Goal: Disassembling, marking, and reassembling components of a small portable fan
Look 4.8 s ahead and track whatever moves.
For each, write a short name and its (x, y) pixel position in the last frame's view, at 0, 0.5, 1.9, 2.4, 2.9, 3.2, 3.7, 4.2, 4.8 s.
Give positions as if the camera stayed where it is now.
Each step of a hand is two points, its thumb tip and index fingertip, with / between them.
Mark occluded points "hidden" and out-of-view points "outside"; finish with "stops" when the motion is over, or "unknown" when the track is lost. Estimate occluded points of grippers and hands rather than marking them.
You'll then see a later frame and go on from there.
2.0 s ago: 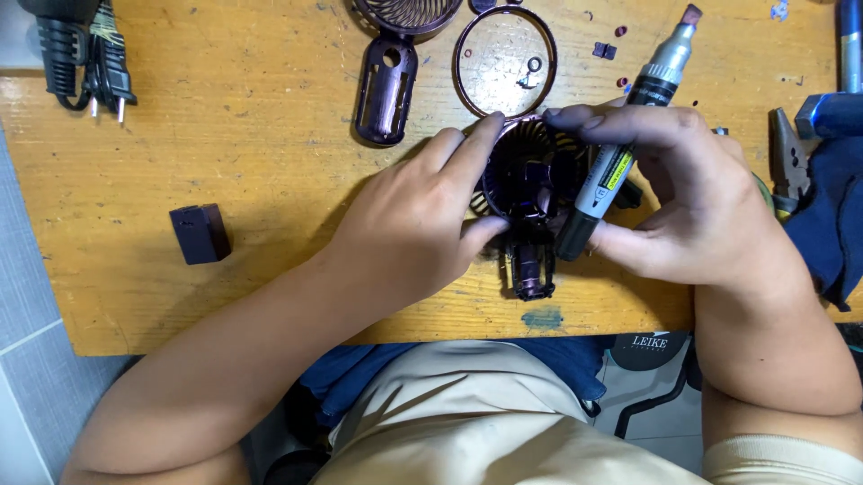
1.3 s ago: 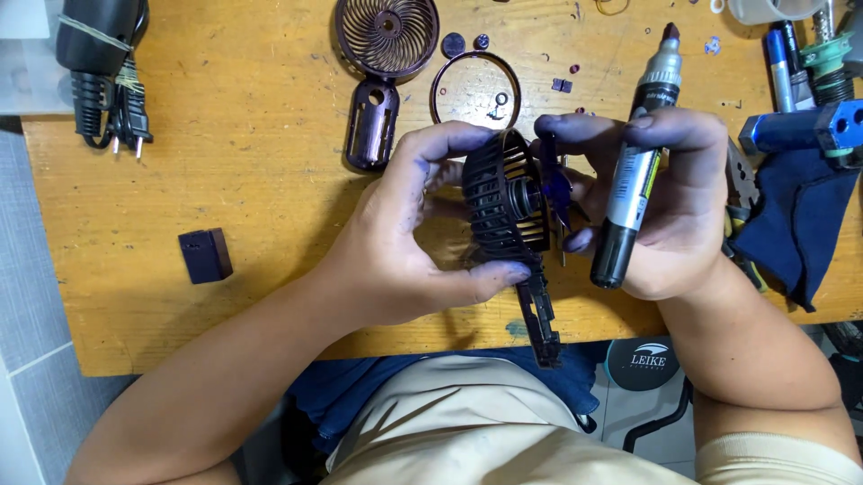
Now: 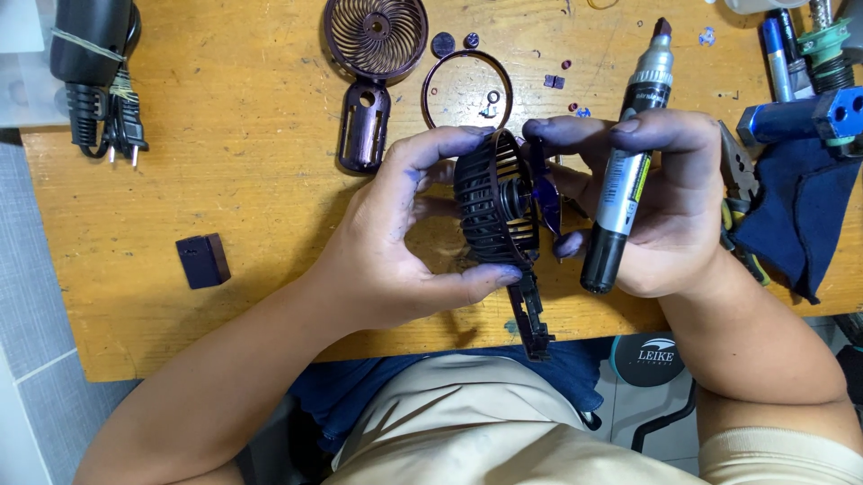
dark purple fan housing with motor and handle: (502, 216) (501, 212) (500, 203) (472, 191) (477, 194) stops
purple fan blade rotor: (545, 195) (545, 194) (540, 188) (483, 171) (494, 176) (495, 188) (502, 192) stops
grey and black permanent marker: (627, 162) (628, 161) (617, 168) (803, 202) (637, 237) (621, 250) (631, 248) (638, 253) (648, 256)
left hand: (502, 279)/(471, 138) (503, 273)/(474, 134) (502, 262)/(482, 133) (439, 229)/(466, 95) (425, 173)/(466, 95) (439, 169)/(466, 97) (450, 175)/(471, 95) stops
right hand: (580, 255)/(633, 153) (573, 254)/(626, 155) (557, 247)/(606, 149) (751, 204)/(747, 126) (565, 243)/(578, 182) (551, 251)/(558, 195) (555, 246)/(561, 196) (565, 240)/(567, 194) (569, 253)/(566, 209)

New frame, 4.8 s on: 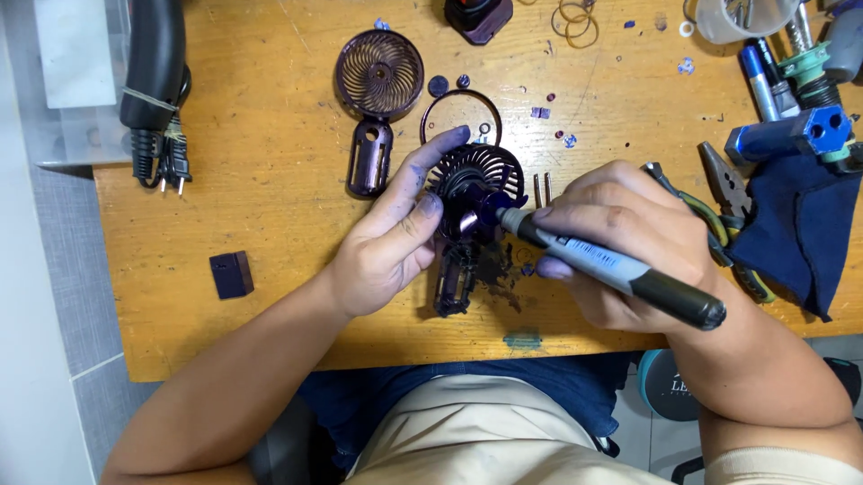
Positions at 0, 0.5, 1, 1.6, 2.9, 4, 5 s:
purple fan blade rotor: (488, 212) (492, 211) (507, 221) (507, 218) (486, 209) (504, 223) (498, 222)
grey and black permanent marker: (607, 267) (607, 264) (624, 216) (622, 219) (627, 261) (652, 268) (603, 292)
left hand: (439, 203)/(460, 134) (451, 222)/(455, 142) (474, 253)/(479, 166) (472, 255)/(473, 167) (433, 212)/(450, 134) (478, 286)/(456, 152) (481, 304)/(449, 179)
right hand: (537, 265)/(536, 227) (544, 255)/(537, 223) (555, 242)/(559, 199) (555, 238)/(554, 203) (553, 272)/(585, 217) (583, 260)/(625, 230) (551, 274)/(541, 260)

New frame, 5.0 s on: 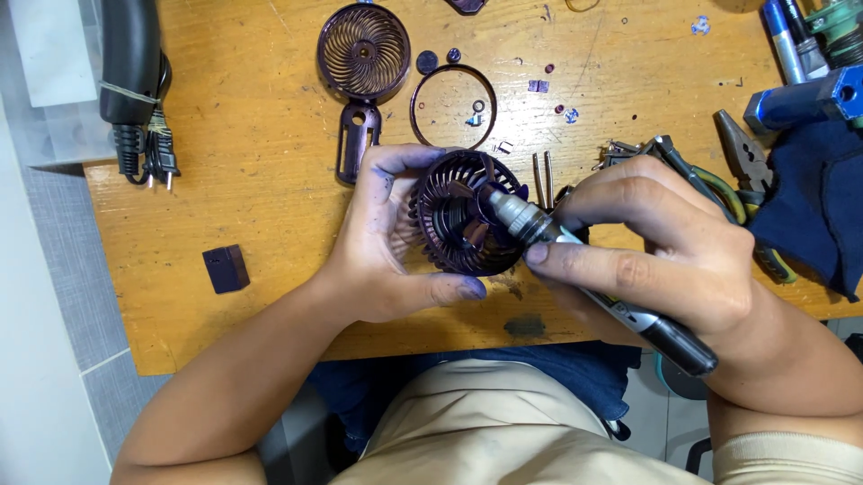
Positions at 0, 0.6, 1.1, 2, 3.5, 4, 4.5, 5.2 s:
dark purple fan housing with motor and handle: (461, 216) (455, 210) (466, 241) (464, 216) (466, 238) (448, 228) (438, 210) (442, 196)
purple fan blade rotor: (488, 206) (488, 203) (507, 235) (498, 230) (508, 250) (487, 242) (472, 222) (477, 203)
grey and black permanent marker: (597, 280) (584, 282) (625, 278) (637, 173) (635, 167) (619, 168) (604, 175) (604, 265)
left hand: (472, 293)/(435, 161) (473, 289)/(427, 152) (464, 268)/(478, 178) (469, 262)/(474, 145) (497, 290)/(478, 188) (487, 284)/(443, 182) (470, 269)/(420, 149) (469, 251)/(425, 123)
right hand: (541, 262)/(530, 247) (562, 264)/(529, 240) (549, 291)/(541, 236) (551, 214)/(577, 177) (589, 196)/(579, 174) (622, 173)/(577, 179) (602, 189)/(566, 166) (530, 253)/(577, 224)

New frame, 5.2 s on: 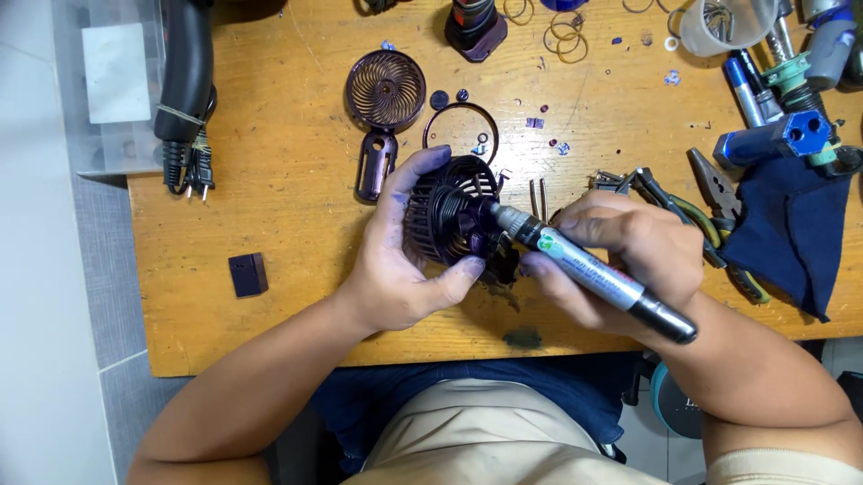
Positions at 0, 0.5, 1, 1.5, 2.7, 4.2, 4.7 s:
dark purple fan housing with motor and handle: (452, 213) (452, 210) (456, 216) (456, 215) (433, 207) (472, 234) (474, 236)
purple fan blade rotor: (481, 220) (478, 216) (484, 220) (484, 222) (459, 197) (507, 233) (511, 234)
grey and black permanent marker: (591, 272) (611, 278) (614, 276) (609, 266) (610, 195) hidden hidden
left hand: (474, 262)/(439, 152) (472, 259)/(441, 147) (475, 264)/(447, 150) (476, 265)/(447, 149) (422, 229)/(430, 130) (482, 286)/(478, 168) (485, 284)/(479, 168)
right hand: (528, 262)/(568, 237) (531, 263)/(554, 233) (543, 271)/(558, 235) (548, 261)/(567, 229) (587, 213)/(579, 199) (497, 284)/(503, 195) (504, 277)/(512, 196)

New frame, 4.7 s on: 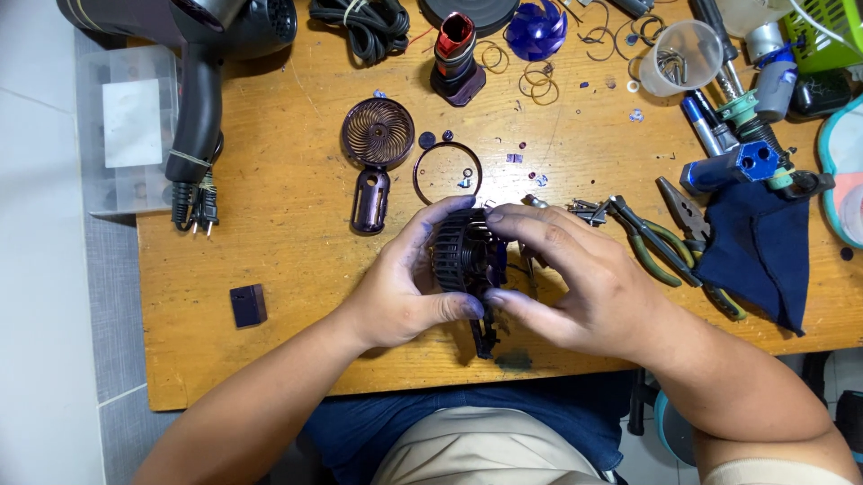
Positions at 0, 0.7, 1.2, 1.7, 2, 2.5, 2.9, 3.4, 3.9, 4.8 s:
purple fan blade rotor: (496, 259) (496, 260) (540, 229) (497, 252) (494, 253) (485, 260) (482, 261) (482, 257) (489, 255) (495, 254)
left hand: (475, 306)/(466, 200) (477, 309)/(465, 200) (455, 292)/(454, 187) (455, 305)/(470, 198) (449, 304)/(463, 193) (453, 309)/(463, 196) (455, 312)/(464, 196) (459, 311)/(464, 195) (458, 303)/(462, 193) (472, 337)/(443, 199)
right hand: (492, 298)/(495, 224) (495, 304)/(515, 220) (542, 278)/(578, 190) (508, 311)/(532, 223) (501, 308)/(522, 213) (490, 305)/(502, 228) (486, 306)/(489, 238) (521, 256)/(483, 243) (505, 259)/(510, 222) (516, 268)/(533, 220)

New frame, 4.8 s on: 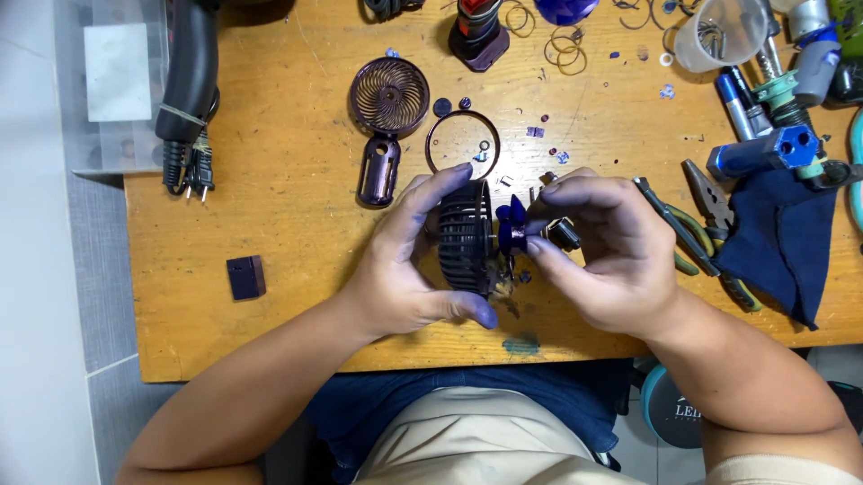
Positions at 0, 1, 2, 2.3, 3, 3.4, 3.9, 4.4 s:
dark purple fan housing with motor and handle: (467, 238) (475, 242) (478, 248) (490, 251) (493, 256) (488, 247) (479, 223) (472, 219)
purple fan blade rotor: (512, 234) (505, 245) (507, 260) (509, 277) (512, 272) (513, 269) (498, 226) (526, 213)
left hand: (486, 320)/(461, 172) (500, 327)/(472, 186) (495, 289)/(478, 193) (487, 291)/(485, 209) (481, 293)/(482, 213) (487, 293)/(475, 203) (485, 264)/(463, 150) (450, 231)/(456, 147)
right hand: (534, 250)/(556, 199) (519, 247)/(540, 212) (514, 280)/(526, 190) (510, 289)/(518, 197) (510, 285)/(522, 201) (510, 285)/(521, 192) (505, 238)/(506, 214) (528, 226)/(551, 188)

